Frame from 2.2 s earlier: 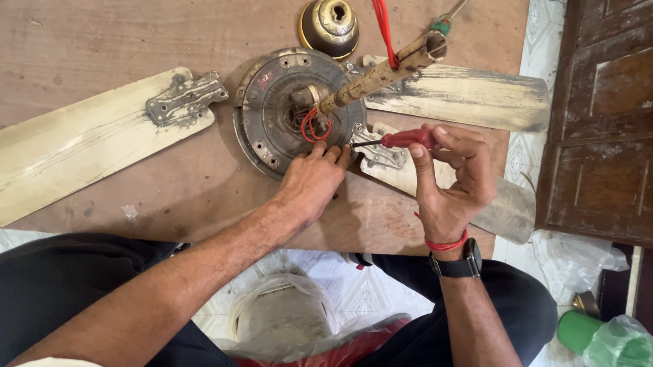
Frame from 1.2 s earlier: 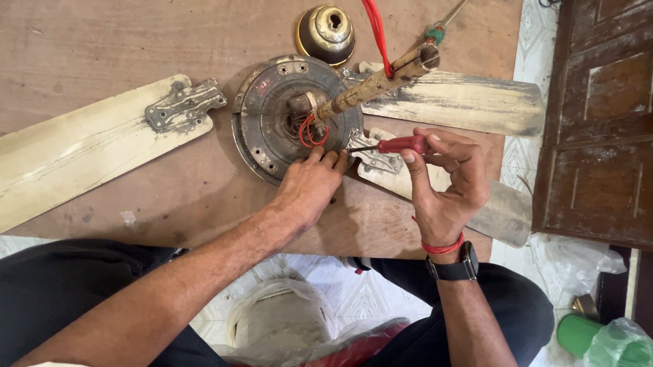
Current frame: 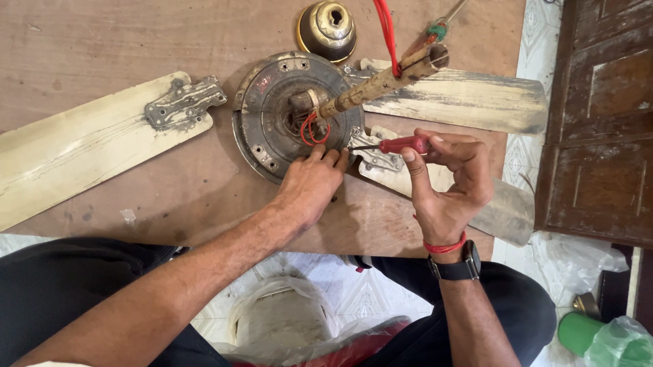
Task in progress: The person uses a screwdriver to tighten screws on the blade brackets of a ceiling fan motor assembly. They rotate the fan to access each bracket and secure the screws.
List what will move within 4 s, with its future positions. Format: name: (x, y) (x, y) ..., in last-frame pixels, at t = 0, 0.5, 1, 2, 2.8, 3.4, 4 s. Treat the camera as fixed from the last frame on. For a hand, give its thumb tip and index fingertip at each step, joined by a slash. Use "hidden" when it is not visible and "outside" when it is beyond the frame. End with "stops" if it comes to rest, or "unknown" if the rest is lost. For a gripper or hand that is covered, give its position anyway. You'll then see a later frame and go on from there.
red-handled screwdriver: (389, 146) (387, 145) (386, 145) (438, 169) hidden hidden hidden
cream fan blade with grey, dirty tip: (442, 180) (442, 180) (442, 180) (442, 180) (468, 207) (475, 190) (469, 193)
left hand: (318, 188)/(340, 149) (316, 190)/(339, 149) (314, 191)/(338, 150) (313, 201)/(339, 151) (305, 190)/(343, 149) (305, 195)/(344, 153) (304, 203)/(346, 154)
right hand: (408, 149)/(437, 145) (402, 149)/(420, 138) (401, 150)/(420, 138) (462, 145)/(456, 133) (370, 200)/(378, 143) (377, 196)/(381, 137) (372, 197)/(380, 143)

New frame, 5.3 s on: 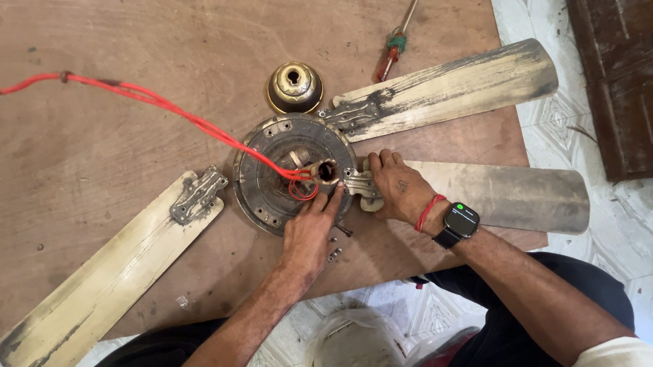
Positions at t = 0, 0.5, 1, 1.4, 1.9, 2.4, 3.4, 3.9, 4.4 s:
red-handled screwdriver: hidden hidden (405, 221) (400, 221) (419, 210) (374, 184) (380, 177) (380, 178) (390, 163)
cream fan blade with grey, dirty tip: (466, 193) (453, 191) stops
right hand: (382, 218)/(376, 162) (356, 219)/(358, 210) (343, 257)/(339, 244) (340, 253)/(341, 244) (349, 239)/(345, 232) (357, 181)/(349, 171) (366, 178)/(371, 174) (370, 179)/(380, 178) (366, 173)/(376, 156)

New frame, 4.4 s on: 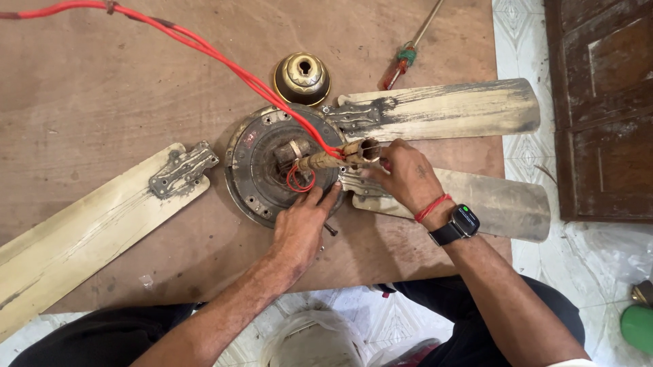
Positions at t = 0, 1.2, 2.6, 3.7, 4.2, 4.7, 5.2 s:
red-handled screwdriver: (389, 167) (445, 198) (442, 192) (442, 191) (444, 191) (375, 175) (369, 178)
right hand: (363, 173)/(375, 158) (362, 213)/(367, 168) (365, 213)/(369, 169) (364, 213)/(365, 159) (365, 213)/(368, 166) (357, 173)/(358, 160) (348, 175)/(345, 163)

